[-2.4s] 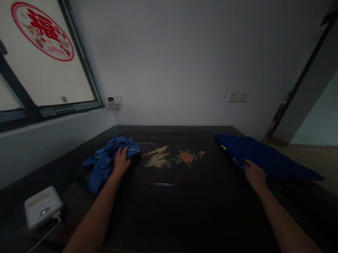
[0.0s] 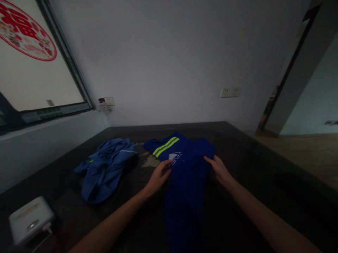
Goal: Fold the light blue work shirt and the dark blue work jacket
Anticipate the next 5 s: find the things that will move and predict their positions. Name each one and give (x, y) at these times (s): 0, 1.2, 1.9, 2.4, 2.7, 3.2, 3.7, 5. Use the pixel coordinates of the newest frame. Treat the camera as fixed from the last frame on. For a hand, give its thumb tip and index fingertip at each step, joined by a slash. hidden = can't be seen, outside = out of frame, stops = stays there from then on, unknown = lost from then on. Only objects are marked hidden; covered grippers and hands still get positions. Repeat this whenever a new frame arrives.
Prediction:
dark blue work jacket with yellow reflective stripes: (185, 172) (171, 159) (181, 186) (179, 177) (177, 177) (180, 179) (178, 179) (174, 177)
left hand: (172, 169)/(173, 163) (111, 141)/(118, 145) (166, 166)/(163, 156) (130, 149)/(135, 143) (125, 151)/(130, 150) (167, 169)/(173, 166) (153, 153)/(157, 147) (111, 145)/(111, 145)
right hand: (204, 154)/(202, 153) (236, 142)/(236, 144) (205, 162)/(203, 155) (230, 152)/(226, 150) (229, 164)/(227, 166) (196, 167)/(192, 161) (202, 157)/(200, 159) (193, 169)/(192, 164)

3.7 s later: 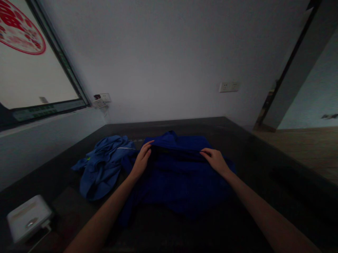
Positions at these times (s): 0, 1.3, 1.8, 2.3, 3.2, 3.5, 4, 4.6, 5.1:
dark blue work jacket with yellow reflective stripes: (177, 174) (173, 173) (175, 172) (176, 172) (178, 165) (183, 178) (184, 181) (183, 182) (186, 185)
left hand: (151, 150)/(155, 143) (108, 142)/(108, 142) (129, 145)/(120, 135) (167, 172)/(167, 171) (160, 184)/(166, 177) (149, 171)/(156, 168) (167, 147)/(169, 144) (165, 148)/(165, 150) (143, 162)/(142, 157)
right hand: (200, 152)/(198, 155) (192, 164)/(191, 159) (233, 143)/(234, 142) (249, 142)/(256, 137) (204, 151)/(203, 150) (218, 165)/(220, 166) (196, 196)/(206, 206) (189, 160)/(187, 152) (215, 164)/(212, 158)

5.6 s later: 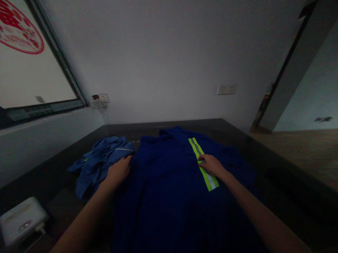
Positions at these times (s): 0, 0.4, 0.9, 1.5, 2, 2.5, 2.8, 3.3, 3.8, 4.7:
left hand: (130, 165)/(133, 157) (136, 160)/(133, 165) (136, 155)/(138, 160) (105, 160)/(102, 151) (194, 166)/(199, 167) (194, 164)/(197, 163) (195, 163)/(197, 162) (196, 161)/(196, 165) stops
right hand: (199, 164)/(198, 161) (203, 164)/(202, 161) (205, 163)/(205, 161) (204, 163)/(203, 160) (203, 163)/(202, 160) (200, 161)/(199, 158) (199, 162)/(198, 159) (198, 163)/(197, 162) (199, 162)/(198, 162) (200, 159)/(198, 157)

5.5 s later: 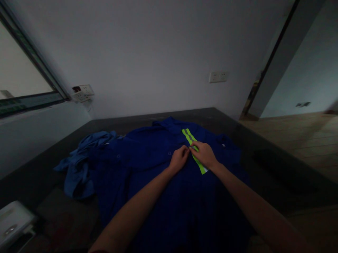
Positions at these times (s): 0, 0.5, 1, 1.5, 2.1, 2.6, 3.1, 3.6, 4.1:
dark blue work jacket with yellow reflective stripes: (174, 179) (174, 179) (175, 174) (181, 175) (181, 177) stops
left hand: (189, 151)/(189, 154) (187, 150)/(189, 152) (168, 154)/(169, 151) (177, 155)/(177, 154) (172, 155)/(177, 155) (176, 156)/(179, 153) (178, 155)/(178, 157) (178, 155)/(178, 157) (180, 157)/(180, 159)
right hand: (191, 148)/(190, 148) (191, 148)/(189, 147) (202, 144)/(201, 144) (189, 148)/(186, 148) (182, 154)/(181, 154) (181, 155)/(180, 156) (181, 155)/(181, 157) (182, 157)/(182, 158) (184, 156)/(184, 157)

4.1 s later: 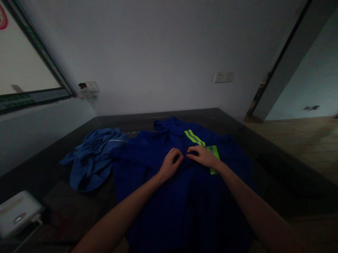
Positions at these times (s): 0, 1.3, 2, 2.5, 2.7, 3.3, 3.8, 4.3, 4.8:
dark blue work jacket with yellow reflective stripes: (184, 177) (184, 177) (184, 177) (185, 176) (187, 176) (192, 175) stops
left hand: (183, 156)/(182, 159) (184, 158)/(185, 154) (182, 157)/(182, 155) (169, 147)/(171, 148) (172, 150)/(172, 149) (180, 155)/(182, 154) (176, 153)/(179, 150) (180, 154)/(180, 153) (180, 154)/(179, 155)
right hand: (187, 155)/(187, 157) (185, 154)/(185, 157) (185, 154)/(187, 158) (193, 143)/(196, 148) (199, 139)/(203, 145) (203, 138)/(203, 137) (184, 153)/(185, 152) (184, 153)/(184, 153) (185, 150)/(186, 151)

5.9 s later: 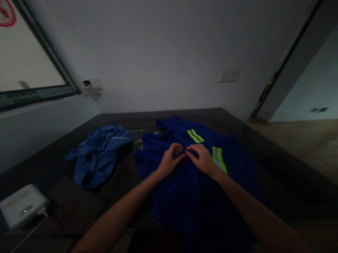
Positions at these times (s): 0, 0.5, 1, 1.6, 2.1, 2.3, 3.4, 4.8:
dark blue work jacket with yellow reflective stripes: (194, 176) (194, 176) (194, 176) (200, 173) (202, 173) (202, 173) stops
left hand: (184, 155)/(183, 149) (184, 155)/(184, 151) (182, 154)/(184, 150) (175, 150)/(176, 144) (179, 152)/(180, 151) (182, 153)/(184, 152) (178, 152)/(183, 152) (183, 153)/(182, 155)
right hand: (186, 152)/(186, 153) (186, 153)/(185, 154) (187, 151)/(186, 152) (206, 135)/(206, 137) (210, 137)/(208, 132) (195, 145)/(190, 142) (188, 150)/(188, 152) (188, 149)/(189, 152)

